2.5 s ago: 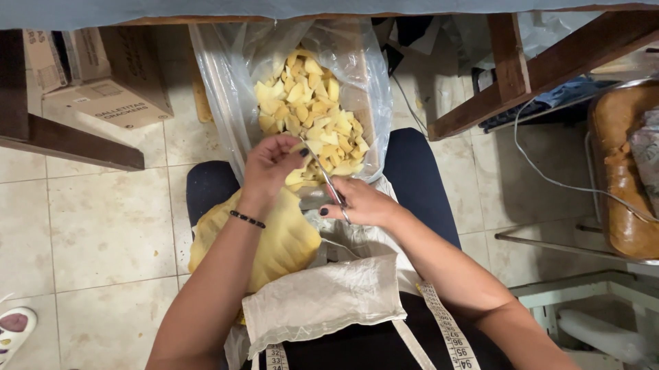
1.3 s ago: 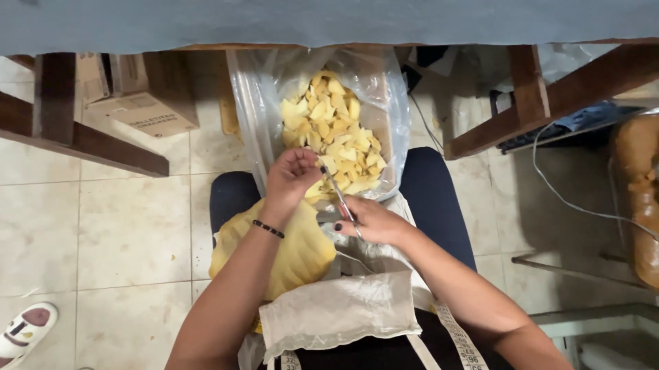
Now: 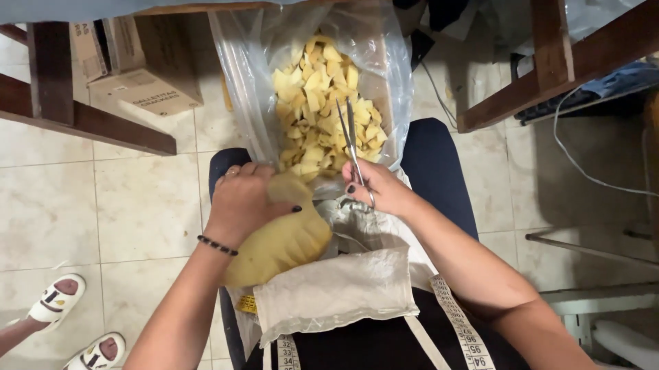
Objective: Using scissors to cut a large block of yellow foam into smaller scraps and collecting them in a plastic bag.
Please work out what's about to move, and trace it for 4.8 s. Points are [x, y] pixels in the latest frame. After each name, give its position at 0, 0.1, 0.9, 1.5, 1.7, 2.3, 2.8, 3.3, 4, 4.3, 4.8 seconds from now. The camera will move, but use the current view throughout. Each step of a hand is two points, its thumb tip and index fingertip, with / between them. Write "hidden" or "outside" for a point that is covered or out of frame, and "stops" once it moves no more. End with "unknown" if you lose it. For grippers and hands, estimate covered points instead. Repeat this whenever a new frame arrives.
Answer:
metal scissors: [352, 152] [349, 161] [358, 208] [357, 208] [366, 214] [361, 218] [371, 223] [376, 228] [375, 237] [385, 236] [399, 163]
large yellow foam block: [280, 234] [281, 234] [281, 229] [281, 237] [284, 238] [271, 240] [281, 242] [287, 246] [283, 246] [283, 244] [259, 197]
left hand: [295, 208]/[276, 175] [296, 210]/[275, 179] [308, 200]/[310, 169] [308, 204]/[314, 190] [311, 207]/[320, 192] [300, 212]/[312, 211] [314, 210]/[302, 217] [318, 217]/[312, 215] [314, 219]/[298, 227] [313, 216]/[307, 221] [266, 185]/[253, 129]
right hand: [345, 189]/[348, 181] [345, 206]/[351, 189] [360, 247]/[380, 226] [359, 250]/[375, 225] [365, 257]/[378, 232] [376, 259]/[363, 234] [376, 243]/[378, 237] [370, 240]/[387, 232] [369, 245]/[384, 239] [380, 264]/[378, 240] [377, 214]/[384, 188]

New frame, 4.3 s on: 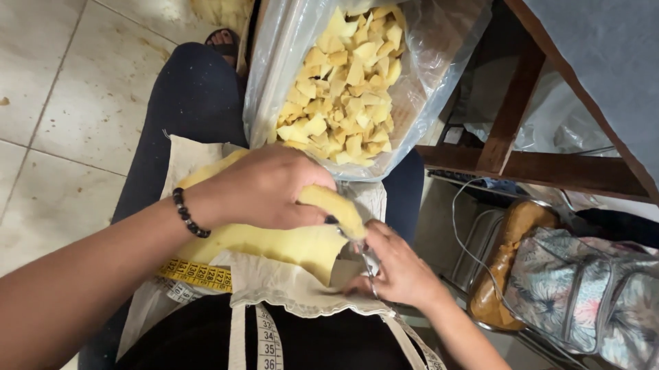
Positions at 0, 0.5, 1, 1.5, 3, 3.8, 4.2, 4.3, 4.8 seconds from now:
metal scissors: [362, 252] [430, 199] [421, 221] [366, 238] [347, 229] [349, 220] [348, 211] [345, 209] [334, 189]
large yellow foam block: [278, 231] [353, 188] [338, 206] [305, 206] [313, 222] [295, 208] [304, 192] stops
yellow foam strip: hidden hidden hidden hidden hidden [363, 205] [381, 174] [381, 165] [362, 131]
left hand: [324, 212]/[310, 213] [366, 185]/[375, 101] [351, 232]/[335, 159] [308, 219]/[296, 172] [340, 212]/[354, 189] [366, 194]/[351, 194] [395, 160]/[400, 161] [390, 150]/[396, 149] [371, 106]/[373, 109]
right hand: [346, 277]/[354, 253] [391, 239]/[393, 211] [370, 240]/[384, 224] [336, 294]/[361, 242] [335, 263]/[359, 249] [329, 261]/[358, 233] [338, 249]/[361, 237] [335, 247]/[357, 235] [324, 232]/[340, 231]

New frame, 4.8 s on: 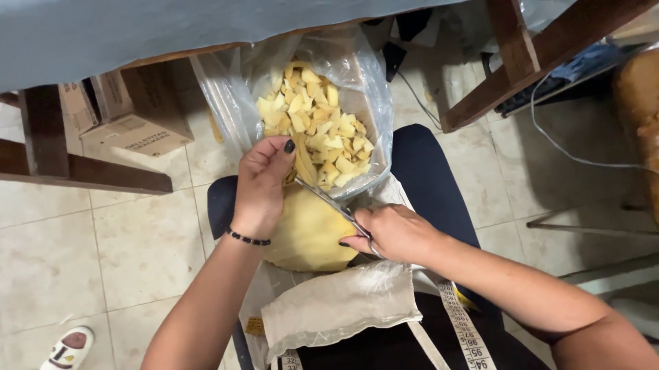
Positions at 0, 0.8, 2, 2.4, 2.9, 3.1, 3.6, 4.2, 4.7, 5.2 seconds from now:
metal scissors: [336, 206] [360, 225] [363, 154] [353, 152] [355, 151] [365, 156] [354, 158] [358, 155] [378, 156] [355, 161]
yellow foam strip: [302, 159] [236, 105] [320, 136] [316, 139] [318, 141] [318, 140] [324, 144] [322, 138] [321, 140] [326, 144]
left hand: [293, 141]/[299, 141] [234, 105]/[243, 93] [321, 145]/[321, 131] [322, 141]/[320, 131] [323, 146]/[321, 130] [321, 144]/[316, 125] [330, 144]/[327, 136] [327, 144]/[318, 130] [325, 144]/[319, 131] [331, 149]/[327, 139]
right hand: [347, 242]/[367, 233] [365, 245]/[382, 246] [366, 196]/[377, 177] [352, 186]/[368, 180] [355, 184]/[372, 183] [363, 183]/[375, 182] [352, 193]/[364, 181] [357, 190]/[373, 189] [370, 193]/[380, 186] [354, 198]/[362, 183]

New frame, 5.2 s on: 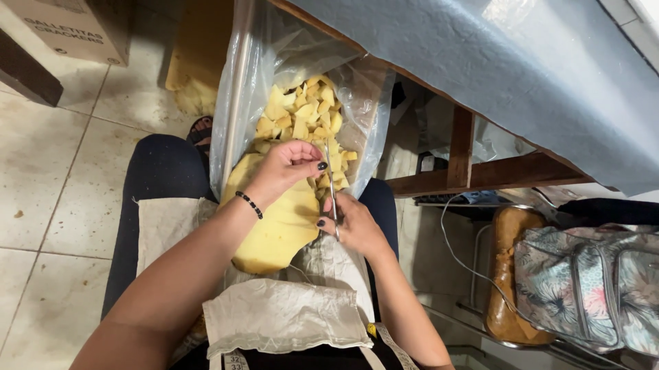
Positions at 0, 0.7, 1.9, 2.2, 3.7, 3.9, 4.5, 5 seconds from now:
metal scissors: [332, 187] [339, 192] [339, 255] [335, 250] [329, 264] [326, 263] [328, 256] [330, 243]
large yellow foam block: [276, 219] [276, 219] [269, 214] [278, 234] [282, 253] [280, 258] [289, 248] [290, 234]
yellow foam strip: hidden hidden hidden hidden hidden hidden [326, 232] [342, 212]
left hand: [325, 166]/[322, 156] [322, 160]/[317, 147] [278, 212]/[258, 169] [283, 213]/[258, 185] [290, 238]/[300, 217] [294, 245]/[303, 223] [305, 250]/[308, 199] [329, 209]/[333, 204]
right hand: [316, 219]/[326, 208] [325, 215]/[327, 220] [326, 305]/[341, 263] [323, 300]/[340, 256] [334, 297]/[352, 279] [326, 307]/[341, 268] [324, 285]/[344, 263] [326, 272]/[346, 252]

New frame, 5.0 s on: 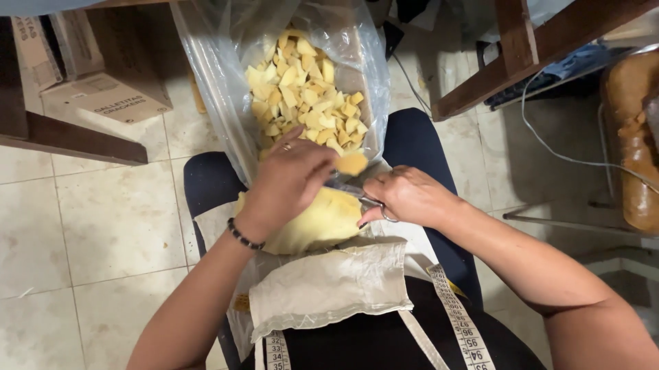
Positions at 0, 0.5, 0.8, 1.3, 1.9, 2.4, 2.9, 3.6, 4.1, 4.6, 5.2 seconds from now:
metal scissors: [356, 196] [350, 177] [363, 156] [347, 156] [345, 152] [339, 145] [323, 93] [317, 106] [309, 122] stops
yellow foam strip: [347, 163] [244, 87] [301, 99] [311, 134] [304, 137] [311, 128] hidden hidden hidden hidden hidden
left hand: [332, 166]/[334, 160] [249, 94]/[251, 94] [303, 115]/[293, 101] [322, 137]/[312, 121] [308, 139]/[298, 122] [305, 131]/[296, 112] [282, 94]/[266, 70] [115, 233]/[193, 111] [346, 196]/[350, 146] [370, 255]/[283, 107] [13, 297]/[50, 251]
right hand: [361, 226]/[379, 199] [359, 207]/[375, 190] [358, 192]/[377, 176] [344, 195]/[355, 182] [344, 187]/[359, 187] [337, 181]/[344, 172] [337, 136]/[339, 117] [585, 165]/[411, 84] [338, 171]/[320, 122] [510, 258]/[400, 53] [614, 146]/[584, 115]

